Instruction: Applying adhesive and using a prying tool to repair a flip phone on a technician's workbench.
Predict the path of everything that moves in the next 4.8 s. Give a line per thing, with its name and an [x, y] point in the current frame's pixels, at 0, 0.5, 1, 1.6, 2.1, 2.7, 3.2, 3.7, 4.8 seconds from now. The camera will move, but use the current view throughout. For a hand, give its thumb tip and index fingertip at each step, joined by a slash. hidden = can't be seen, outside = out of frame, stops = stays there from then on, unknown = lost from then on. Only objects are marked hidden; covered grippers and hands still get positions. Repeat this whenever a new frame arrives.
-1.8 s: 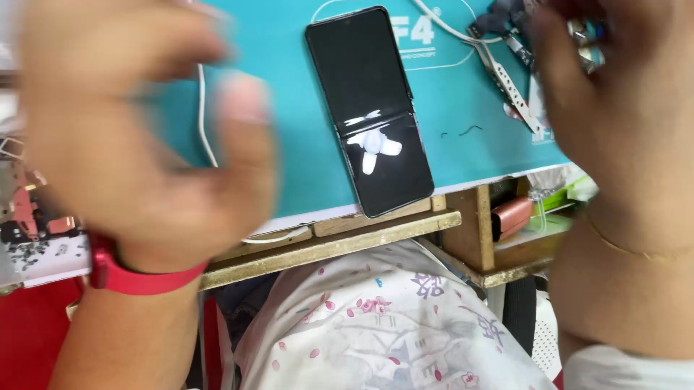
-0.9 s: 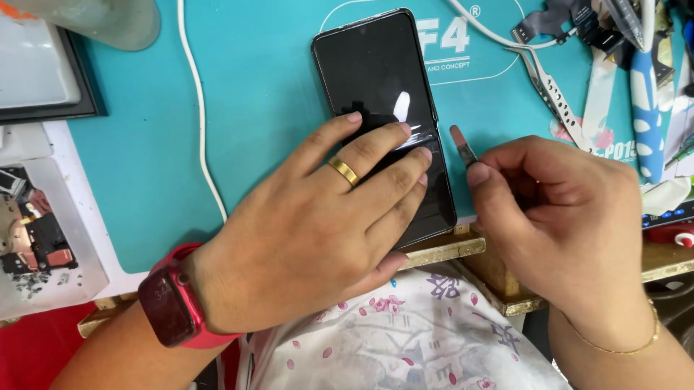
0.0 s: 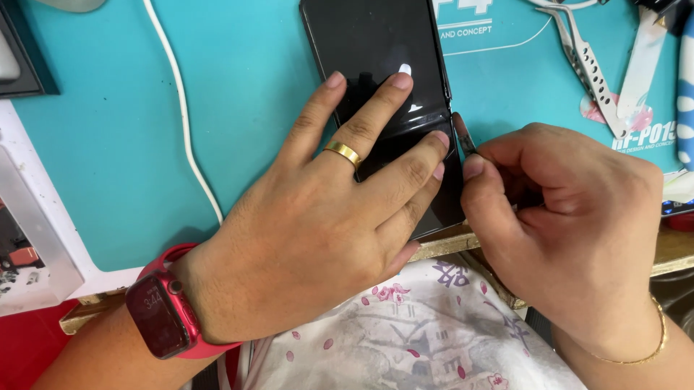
black flip phone: [390, 112] [396, 112] [391, 115] [390, 117] [392, 119] [396, 134] [427, 142] [422, 146] [409, 143]
wooden-handled metal prying spatula: [470, 149] [450, 215] [420, 186] [413, 178] [438, 248] [585, 341] hidden outside outside
left hand: [429, 229]/[443, 163] [425, 199]/[435, 160] [407, 187]/[428, 157] [405, 189]/[433, 153] [416, 192]/[429, 169] [411, 232]/[412, 165] [408, 147]/[412, 62] [382, 204]/[414, 112] [327, 218]/[368, 223]
right hand: [483, 158]/[484, 182] [486, 205]/[488, 226] [481, 168]/[478, 193] [479, 162]/[476, 186] [489, 225]/[486, 246] [579, 229]/[546, 193] [484, 303]/[417, 207] [483, 352]/[470, 320] [485, 255]/[465, 221]

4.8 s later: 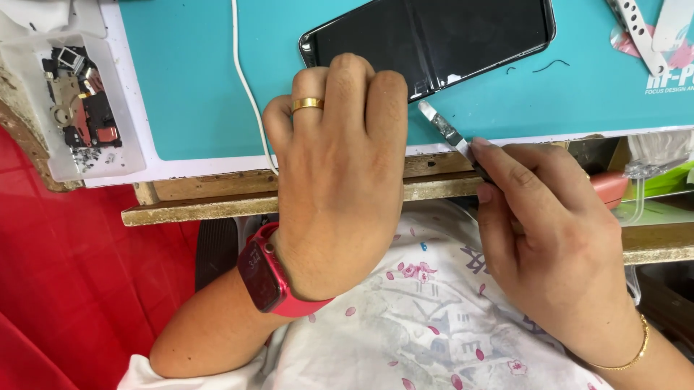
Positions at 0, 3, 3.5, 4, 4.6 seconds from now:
black flip phone: [425, 43] hidden [396, 55] [412, 61] [379, 75]
wooden-handled metal prying spatula: [468, 152] [450, 144] [649, 173] [674, 134] [638, 194]
right hand: [496, 182]/[478, 144] [519, 134]/[497, 111] outside/[647, 79] [677, 90]/[631, 75] [629, 183]/[589, 173]

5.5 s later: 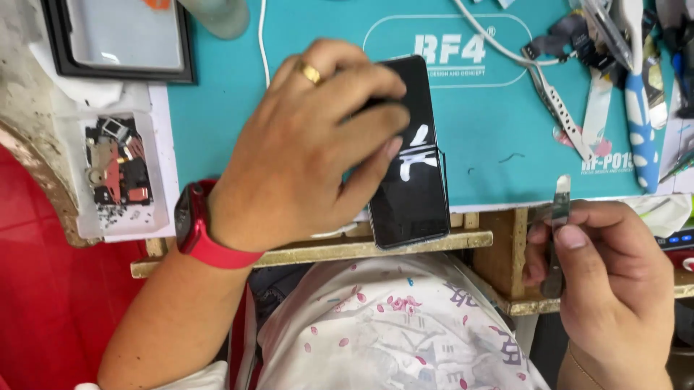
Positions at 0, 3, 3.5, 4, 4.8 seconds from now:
black flip phone: [406, 154] [409, 141] [408, 137] [417, 138] [424, 144]
wooden-handled metal prying spatula: [557, 230] [533, 134] stops
left hand: [393, 132]/[393, 117] [390, 148]/[386, 125] [391, 142]/[389, 121] stops

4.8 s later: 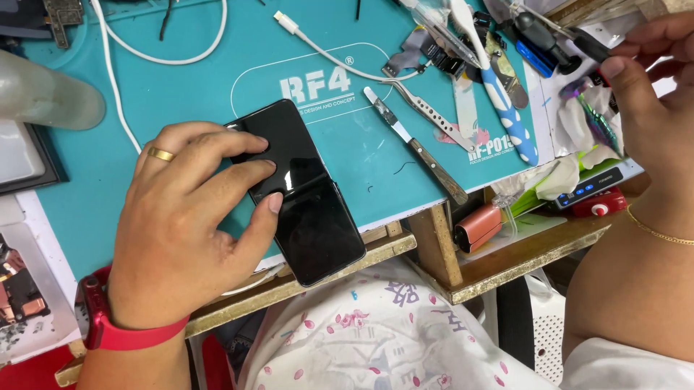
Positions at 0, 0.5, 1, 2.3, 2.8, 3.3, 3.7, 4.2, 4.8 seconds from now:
black flip phone: [296, 192] [296, 188] [288, 197] [290, 191] [291, 188] [286, 187] [287, 186] [286, 183] [285, 176]
wooden-handled metal prying spatula: [415, 146] [415, 146] [415, 146] [357, 181] [352, 192] [351, 192] [348, 192] [344, 188] [325, 153]
iridescent tweezers: [599, 124] [552, 111] [556, 100] hidden hidden hidden hidden hidden hidden
black-handled scissors: [586, 43] [576, 53] [576, 53] hidden hidden hidden hidden hidden hidden
left hand: [273, 189]/[267, 172] [278, 188]/[272, 170] [262, 186]/[264, 177] [325, 279]/[302, 185] [326, 299]/[307, 174] [327, 310]/[296, 153] [324, 304]/[293, 154] [320, 296]/[292, 152] [321, 289]/[291, 149]
right hand: [615, 56]/[635, 40] [571, 121]/[577, 130] [569, 120]/[563, 109] [363, 186]/[360, 194] [359, 195]/[360, 211] [360, 195]/[361, 214] [356, 197]/[357, 216] [351, 192]/[354, 207] [332, 158]/[335, 176]

